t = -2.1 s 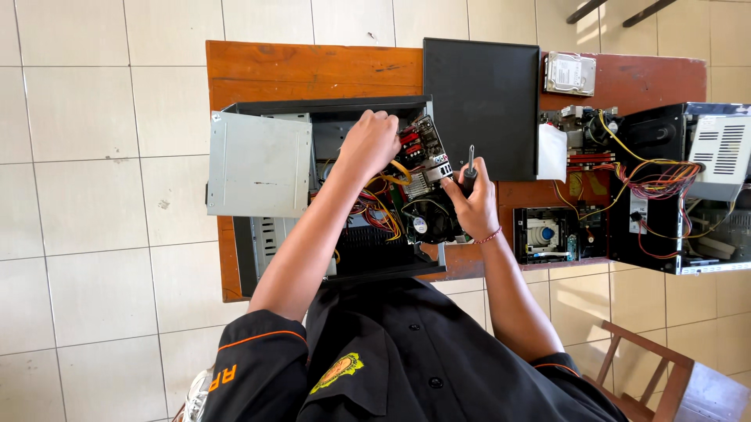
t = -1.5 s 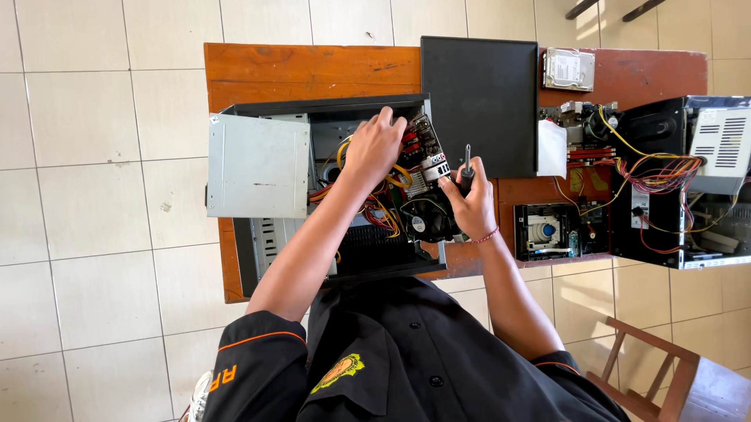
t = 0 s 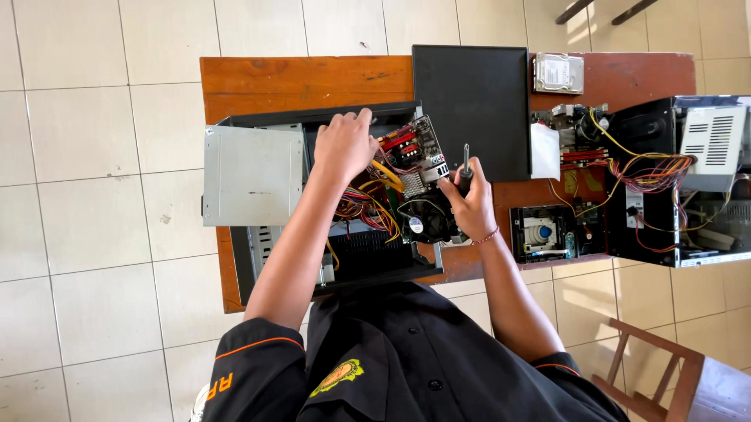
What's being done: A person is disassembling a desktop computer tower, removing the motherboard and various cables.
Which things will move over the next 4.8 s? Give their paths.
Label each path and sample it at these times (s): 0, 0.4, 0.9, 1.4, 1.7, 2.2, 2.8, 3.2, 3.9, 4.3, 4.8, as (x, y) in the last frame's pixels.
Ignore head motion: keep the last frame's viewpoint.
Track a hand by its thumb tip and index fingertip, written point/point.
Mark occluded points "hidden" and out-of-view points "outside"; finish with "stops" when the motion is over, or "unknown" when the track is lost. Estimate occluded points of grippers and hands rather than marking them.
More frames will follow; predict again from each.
motherboard with CPU fan: (415, 184) (425, 188) (428, 189) (434, 195) (431, 192) (434, 191) (433, 188) stops
black-handled screwdriver: (466, 169) (473, 169) (480, 169) (484, 169) (488, 169) (487, 167) (486, 170) stops
left hand: (369, 143)/(364, 128) (417, 183)/(422, 162) (423, 165)/(427, 162) (414, 172)/(424, 158) (400, 169)/(411, 154) (426, 164)/(434, 161) (431, 162)/(432, 163) (431, 164)/(433, 161) (422, 158)/(436, 158) (429, 166)/(436, 161) (430, 164)/(437, 160)
right hand: (441, 178)/(459, 182) (445, 180)/(461, 183) (450, 181)/(466, 183) (459, 180)/(473, 182) (463, 180)/(477, 182) (458, 177)/(473, 182) (456, 179)/(471, 183) stops

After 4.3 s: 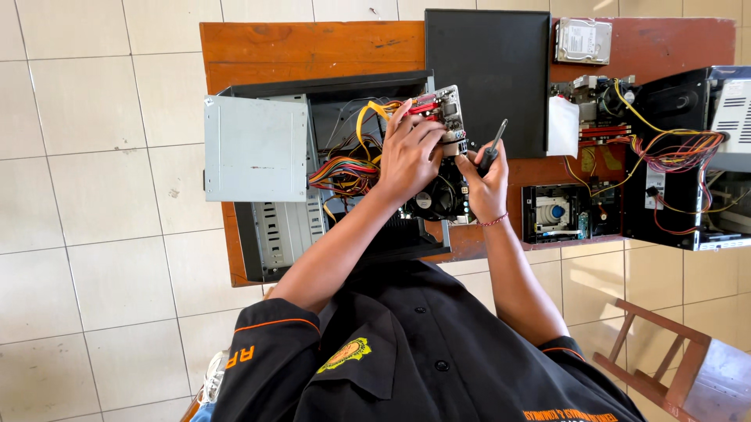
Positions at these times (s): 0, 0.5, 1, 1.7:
black-handled screwdriver: (492, 149) (492, 148) (501, 147) (519, 144)
left hand: (437, 141)/(444, 135) (438, 139)/(446, 134) (449, 128)/(450, 122) (422, 137)/(426, 96)
right hand: (461, 154)/(478, 163) (459, 154)/(479, 161) (469, 154)/(485, 161) (484, 152)/(503, 157)

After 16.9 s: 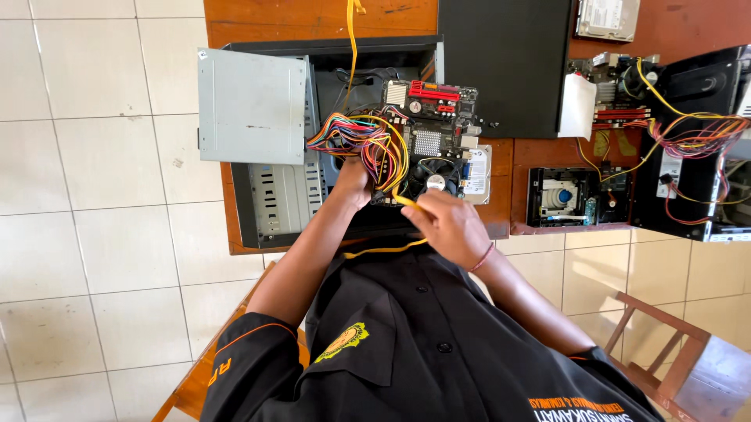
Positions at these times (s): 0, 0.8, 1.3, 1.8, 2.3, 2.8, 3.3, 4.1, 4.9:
motherboard with CPU fan: hidden hidden (399, 153) (386, 146) (384, 138) stops
yellow SATA cable: (425, 234) (533, 138) (518, 133) (525, 134) (522, 133) (488, 127) (455, 152) (429, 131) (425, 155)
right hand: (406, 206)/(426, 222) (542, 108)/(513, 131) (533, 111)/(502, 120) (543, 114)/(512, 118) (546, 117)/(513, 117) (495, 106)/(478, 110) (464, 135)/(454, 128) (513, 113)/(509, 85) (512, 121)/(507, 115)

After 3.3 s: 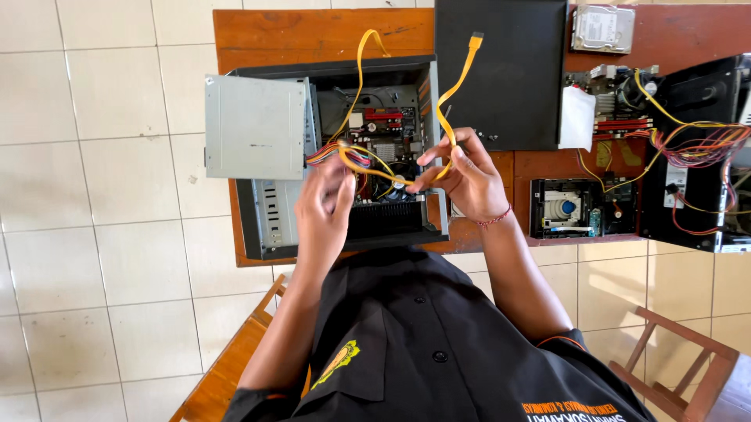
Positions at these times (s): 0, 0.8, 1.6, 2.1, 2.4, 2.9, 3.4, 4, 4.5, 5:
yellow SATA cable: (446, 168) (421, 147) (417, 171) (390, 180) (395, 130) (407, 75) (409, 74) (385, 189) (386, 220) (390, 180)
left hand: (353, 180)/(342, 158) (315, 123)/(342, 106) (318, 135)/(315, 115) (323, 136)/(356, 148) (358, 178)/(382, 175) (353, 177)/(382, 171) (354, 177)/(370, 162) (370, 187)/(378, 175) (334, 157)/(355, 165) (339, 168)/(348, 141)
right hand: (455, 151)/(445, 145) (504, 129)/(500, 103) (503, 137)/(498, 131) (454, 156)/(436, 152) (427, 162)/(409, 150) (438, 163)/(408, 164) (408, 172)/(393, 169) (425, 176)/(414, 156) (456, 164)/(442, 140) (452, 164)/(430, 167)

